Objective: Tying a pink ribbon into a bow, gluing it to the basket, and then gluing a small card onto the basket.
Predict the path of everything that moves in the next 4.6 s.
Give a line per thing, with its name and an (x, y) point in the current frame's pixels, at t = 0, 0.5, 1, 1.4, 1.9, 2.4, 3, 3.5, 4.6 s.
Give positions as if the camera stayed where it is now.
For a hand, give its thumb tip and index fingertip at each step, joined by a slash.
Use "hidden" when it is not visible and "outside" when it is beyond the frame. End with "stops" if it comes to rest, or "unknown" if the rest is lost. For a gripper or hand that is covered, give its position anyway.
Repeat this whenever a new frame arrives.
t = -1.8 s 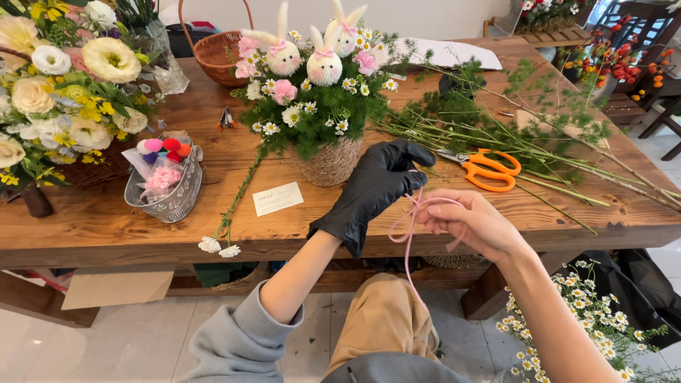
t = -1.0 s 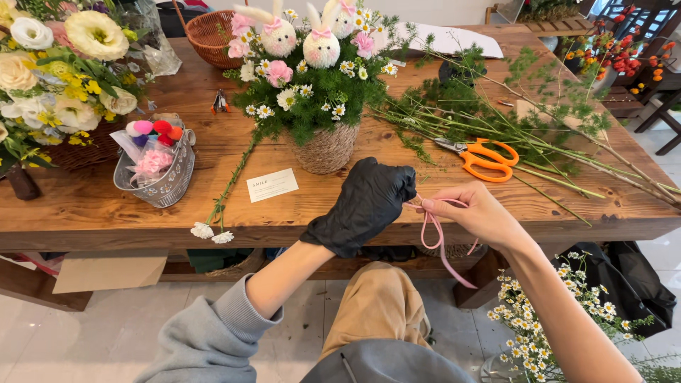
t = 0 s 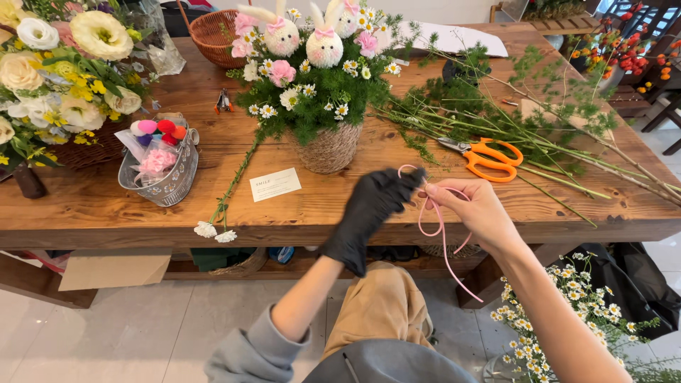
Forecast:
pink ribbon: (430, 199) (422, 201) (424, 200) (423, 192) (407, 196) (410, 193) (389, 170) (340, 157) (339, 143)
left hand: (402, 184)/(408, 178) (412, 178)/(411, 169) (406, 167)/(407, 157) (423, 169)/(418, 171) (399, 165)/(400, 174) (403, 163)/(403, 170) (370, 166)/(371, 171) (323, 146)/(323, 152) (322, 147)/(309, 154)
right hand: (425, 188)/(421, 197) (416, 197)/(415, 207) (418, 197)/(418, 207) (419, 182)/(416, 193) (403, 185)/(402, 198) (405, 185)/(404, 196) (402, 170)/(389, 173) (348, 159)/(344, 155) (352, 141)/(352, 141)

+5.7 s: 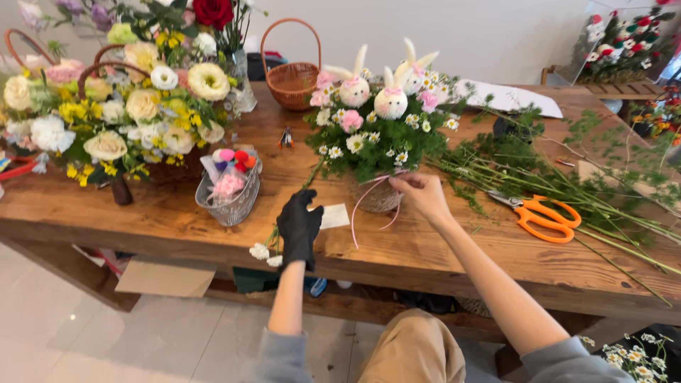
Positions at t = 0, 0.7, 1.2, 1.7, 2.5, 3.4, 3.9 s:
pink ribbon: (384, 180) (382, 180) (383, 180) (386, 179) (395, 191) (517, 213) (528, 142)
small white card: (331, 217) (307, 212) (384, 212) (382, 194) (318, 206) stops
left hand: (321, 208)/(314, 195) (291, 211)/(300, 195) (368, 213)/(368, 197) (368, 189)/(357, 182) (303, 206)/(292, 193) (510, 223)/(508, 209) (522, 146)/(525, 143)
right hand: (392, 182)/(393, 178) (388, 182)/(390, 176) (391, 185)/(395, 178) (390, 182)/(394, 176) (401, 196)/(401, 190) (521, 213)/(517, 210) (536, 137)/(529, 146)

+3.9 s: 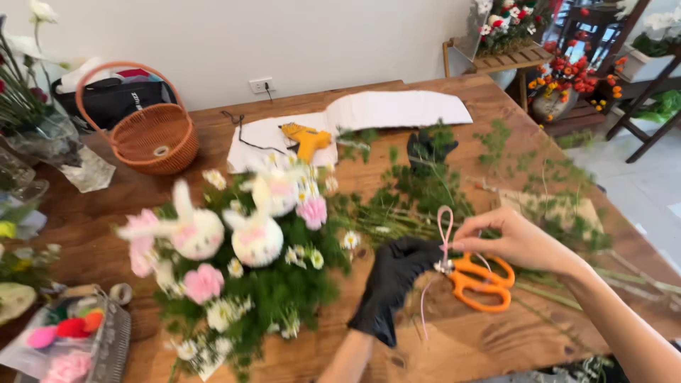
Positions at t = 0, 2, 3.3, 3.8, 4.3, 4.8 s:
pink ribbon: (445, 248) (512, 176) outside stops
small white card: (210, 368) (210, 368) (210, 368) (197, 363) (200, 356) outside
yellow hot glue gun: (305, 139) outside (476, 276) (432, 287) (435, 277) (429, 287)
left hand: (440, 256)/(442, 248) (503, 205)/(504, 198) (199, 374)/(183, 350) (191, 372)/(180, 336) (188, 363)/(181, 339) (182, 382)/(177, 349)
right hand: (454, 248)/(448, 254) outside (441, 319)/(442, 304) (428, 336)/(417, 320) (430, 330)/(414, 305) (422, 339)/(410, 322)

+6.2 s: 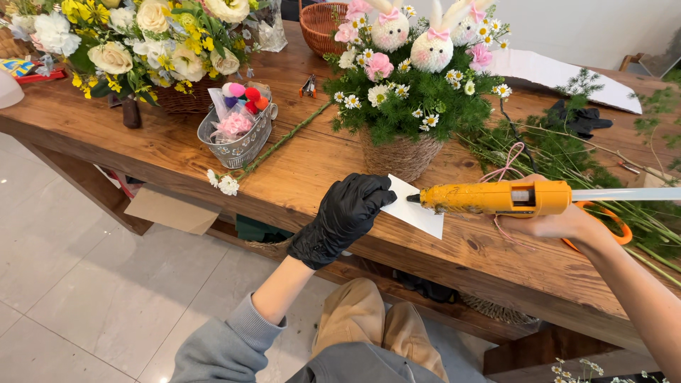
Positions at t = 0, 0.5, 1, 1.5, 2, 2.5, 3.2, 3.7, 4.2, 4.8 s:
small white card: (413, 207) (408, 206) (403, 200) (411, 208) (409, 209) (404, 209) (389, 202) (362, 186) (403, 170) (407, 164)
yellow hot glue gun: (495, 198) (496, 198) (504, 200) (497, 195) (496, 201) (495, 204) (524, 193) (479, 228) (474, 226) (488, 223)
left hand: (382, 193)/(393, 193) (375, 191)/(388, 193) (368, 189)/(380, 189) (377, 197)/(393, 196) (381, 198)/(394, 197) (377, 198)/(390, 197) (366, 202)/(361, 196) (336, 188)/(329, 180) (380, 162)/(374, 156) (383, 157)/(377, 148)
right hand: (498, 221)/(483, 212) (499, 223)/(490, 211) (505, 224)/(492, 211) (507, 216)/(489, 204) (505, 224)/(489, 208) (507, 225)/(506, 217) (519, 219)/(522, 215) (486, 230)/(482, 215) (483, 217)/(478, 209) (483, 187)/(477, 169)

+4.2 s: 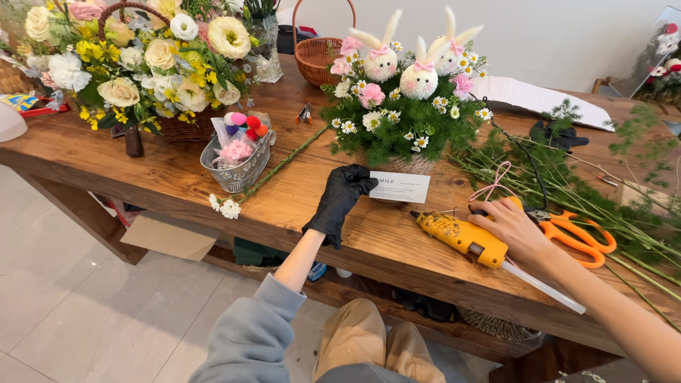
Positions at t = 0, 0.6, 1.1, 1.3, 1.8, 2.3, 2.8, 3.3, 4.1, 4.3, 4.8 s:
left hand: (377, 180)/(371, 175) (380, 176)/(374, 168) (384, 178)/(376, 172) (383, 179)/(375, 174) (381, 179)/(374, 173) (376, 177)/(373, 169) (380, 177)/(372, 166) (381, 176)/(372, 165) (377, 174)/(369, 166) (384, 184)/(370, 168) (392, 189)/(373, 166)
right hand: (476, 229)/(471, 222) (474, 201)/(467, 184) (416, 193)/(432, 184) (414, 194)/(432, 185) (411, 194)/(431, 185) (405, 192)/(429, 182) (398, 187)/(431, 180) stops

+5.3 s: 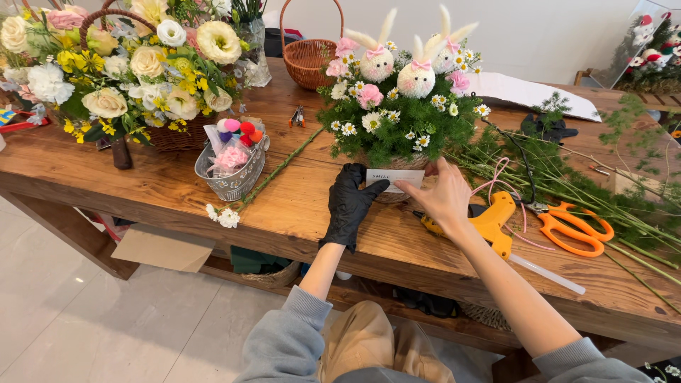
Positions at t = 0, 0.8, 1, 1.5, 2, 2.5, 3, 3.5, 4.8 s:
pink ribbon: (495, 180) (495, 180) (495, 180) (495, 180) (492, 175) (506, 160) (584, 168) (455, 246) (412, 193)
left hand: (389, 190)/(363, 161) (390, 190)/(350, 157) (385, 192)/(357, 159) (380, 192)/(348, 175) (483, 187)/(474, 185) (501, 160)/(495, 159) (577, 189)/(573, 179) (443, 228)/(462, 217) (405, 196)/(405, 189)
right hand: (396, 185)/(427, 177) (397, 188)/(428, 175) (397, 186)/(428, 177) (485, 200)/(481, 193) (525, 234)/(508, 214) (513, 229)/(485, 216) (539, 197)/(527, 184) (461, 242)/(449, 237) (522, 224)/(496, 206)

